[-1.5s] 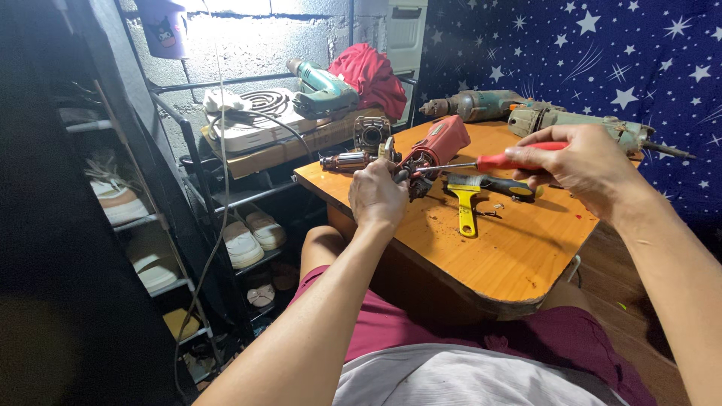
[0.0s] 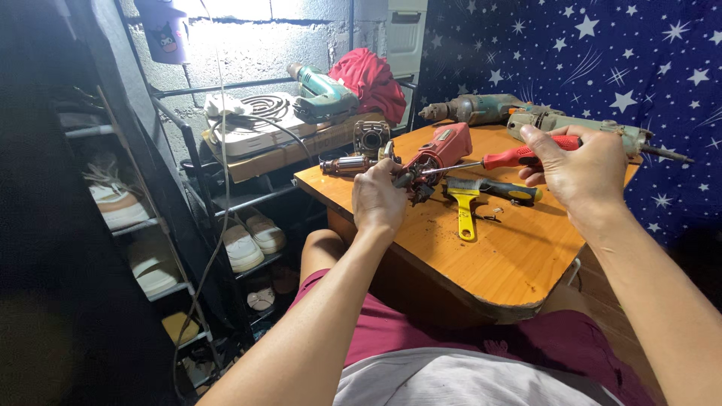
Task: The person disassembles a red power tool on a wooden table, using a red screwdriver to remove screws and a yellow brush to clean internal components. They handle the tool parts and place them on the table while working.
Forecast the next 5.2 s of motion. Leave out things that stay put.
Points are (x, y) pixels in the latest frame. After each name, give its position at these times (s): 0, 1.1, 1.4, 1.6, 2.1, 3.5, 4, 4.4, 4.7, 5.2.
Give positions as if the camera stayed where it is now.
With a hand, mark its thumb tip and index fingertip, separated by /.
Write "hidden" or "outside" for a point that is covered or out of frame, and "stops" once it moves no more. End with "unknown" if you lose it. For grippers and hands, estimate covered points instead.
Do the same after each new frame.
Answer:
right hand: (526, 131)/(531, 146) (519, 141)/(522, 171) (521, 155)/(519, 165) (512, 161)/(514, 160) (530, 130)/(524, 150) (551, 125)/(549, 119) (550, 132)/(555, 119) (547, 136)/(552, 117) (555, 140)/(555, 126) (550, 145)/(558, 117)

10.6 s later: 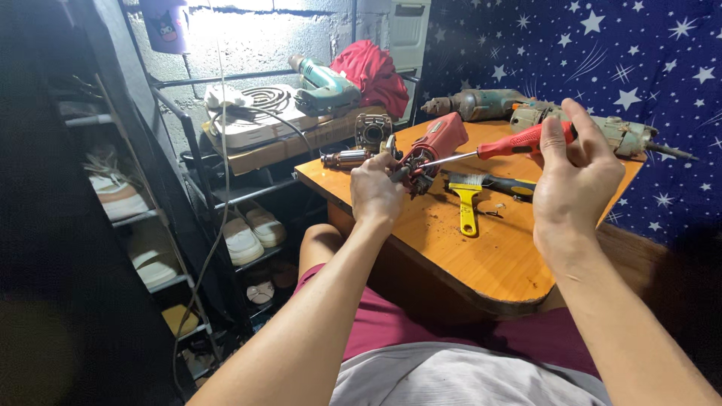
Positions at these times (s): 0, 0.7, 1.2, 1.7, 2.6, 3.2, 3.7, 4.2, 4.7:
red-handled screwdriver: (496, 148) (497, 152) (499, 149) (499, 155) (503, 157) (503, 168) (511, 167) (525, 174) (538, 186)
small metal tool component: hidden hidden hidden hidden hidden hidden hidden (436, 166) (437, 204)
right hand: (549, 126)/(562, 108) (544, 140)/(555, 119) (562, 130)/(552, 121) (552, 142)/(562, 122) (550, 145)/(560, 133) (531, 177)/(533, 142) (540, 180)/(545, 144) (564, 180)/(568, 152) (576, 167)/(589, 149)

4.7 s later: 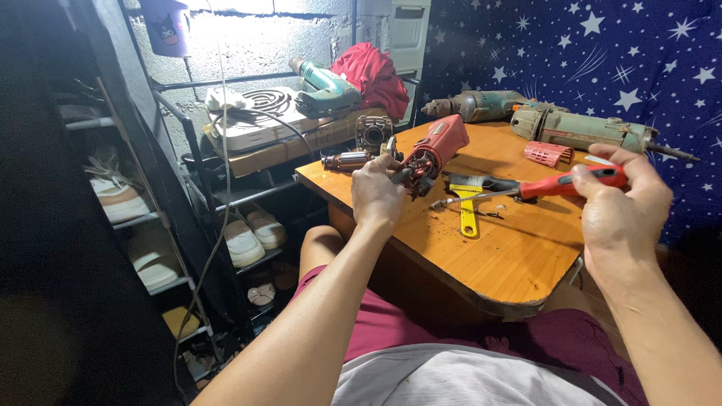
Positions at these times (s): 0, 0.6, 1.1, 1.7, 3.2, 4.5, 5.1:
red-handled screwdriver: (538, 187) (560, 175) (578, 179) (555, 176) (549, 179) (551, 196) (551, 196)
small metal tool component: (438, 205) (454, 187) hidden hidden hidden (469, 195) (470, 195)
left hand: (399, 185)/(402, 166) (400, 186)/(401, 166) (403, 185)/(401, 165) (404, 187)/(404, 163) (498, 200)/(493, 190) (470, 183)/(473, 181) (467, 177)/(469, 178)
right hand: (576, 168)/(589, 150) (599, 159)/(620, 153) (626, 143)/(649, 155) (605, 143)/(614, 162) (549, 182)/(583, 185) (499, 200)/(500, 195) (498, 208)/(489, 193)

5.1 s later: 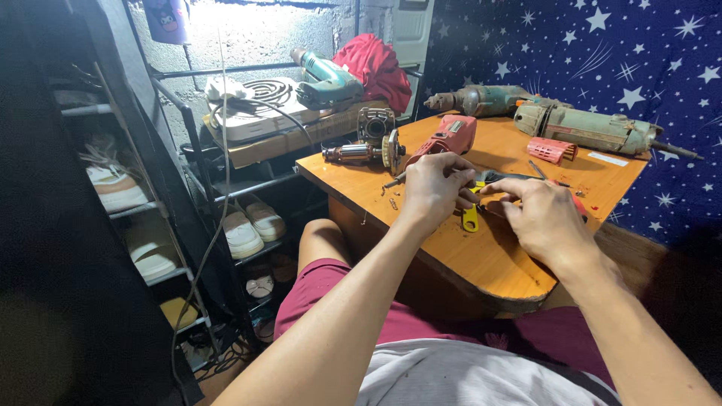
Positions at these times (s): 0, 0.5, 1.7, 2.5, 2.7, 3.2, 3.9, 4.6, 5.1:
small metal tool component: (474, 189) (476, 182) (478, 184) (478, 187) (480, 184) (483, 179) (496, 198) hidden hidden
left hand: (471, 171)/(473, 172) (468, 177)/(473, 173) (470, 179)/(473, 176) (470, 177)/(473, 175) (471, 178)/(474, 175) (470, 175)/(473, 170) (414, 156)/(408, 150) (398, 156)/(396, 159) (411, 168)/(413, 165)
right hand: (502, 203)/(493, 188) (495, 182)/(497, 174) (481, 180)/(487, 187) (485, 177)/(492, 186) (489, 174)/(495, 188) (483, 186)/(487, 180) (494, 200)/(503, 198) (418, 186)/(422, 162) (424, 174)/(419, 165)

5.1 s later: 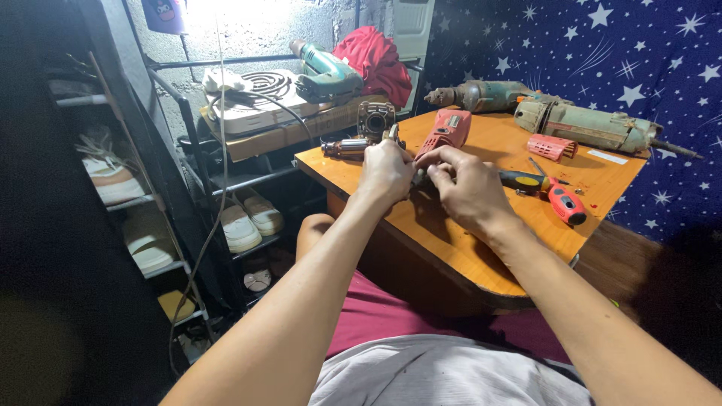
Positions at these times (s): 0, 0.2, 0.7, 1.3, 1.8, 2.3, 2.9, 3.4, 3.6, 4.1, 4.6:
yellow brush: (469, 197) (469, 197) (469, 197) (469, 197) (469, 197) (469, 197) (469, 197) (468, 189) (468, 192) (500, 158) (534, 149)
left hand: (411, 163)/(413, 160) (414, 169)/(416, 164) (409, 165)/(412, 176) (407, 163)/(401, 174) (412, 161)/(406, 174) (406, 160)/(402, 161) (444, 167)/(447, 175) (443, 170)/(452, 176) (443, 171)/(451, 175) (441, 187)/(444, 179) (422, 190)/(423, 180)
right hand: (425, 169)/(420, 160) (422, 169)/(425, 167) (457, 160)/(455, 162) (465, 166)/(463, 166) (477, 169)/(466, 178) (494, 171)/(479, 180) (509, 167)/(500, 167) (454, 205)/(487, 208) (472, 206)/(486, 207) (507, 166)/(511, 166) (563, 131)/(549, 144)

